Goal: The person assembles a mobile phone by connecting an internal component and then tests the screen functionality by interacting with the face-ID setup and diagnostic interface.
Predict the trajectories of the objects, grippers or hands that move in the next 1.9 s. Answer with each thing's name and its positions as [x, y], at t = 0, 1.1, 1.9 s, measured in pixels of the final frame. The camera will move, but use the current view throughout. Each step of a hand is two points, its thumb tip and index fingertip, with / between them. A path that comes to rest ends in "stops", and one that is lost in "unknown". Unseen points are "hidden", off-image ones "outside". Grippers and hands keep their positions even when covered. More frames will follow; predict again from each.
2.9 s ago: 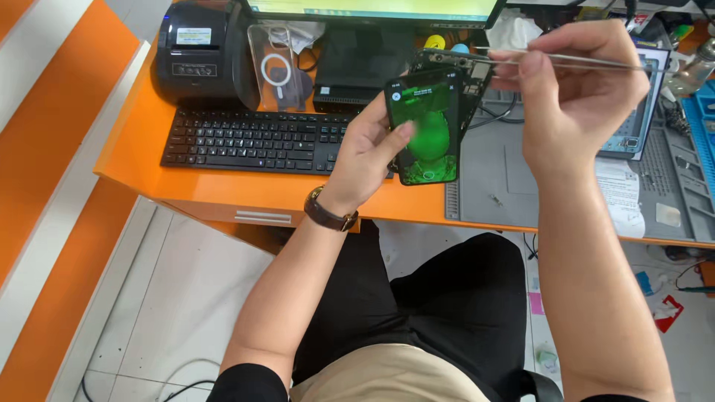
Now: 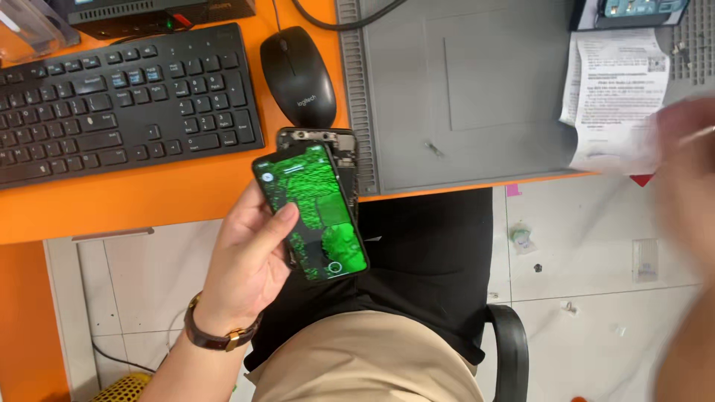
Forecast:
opened smartphone with loose screen: [314, 210] [401, 204] [410, 177]
left hand: [291, 208]/[299, 169] [382, 196]/[388, 161] [352, 162]/[408, 146]

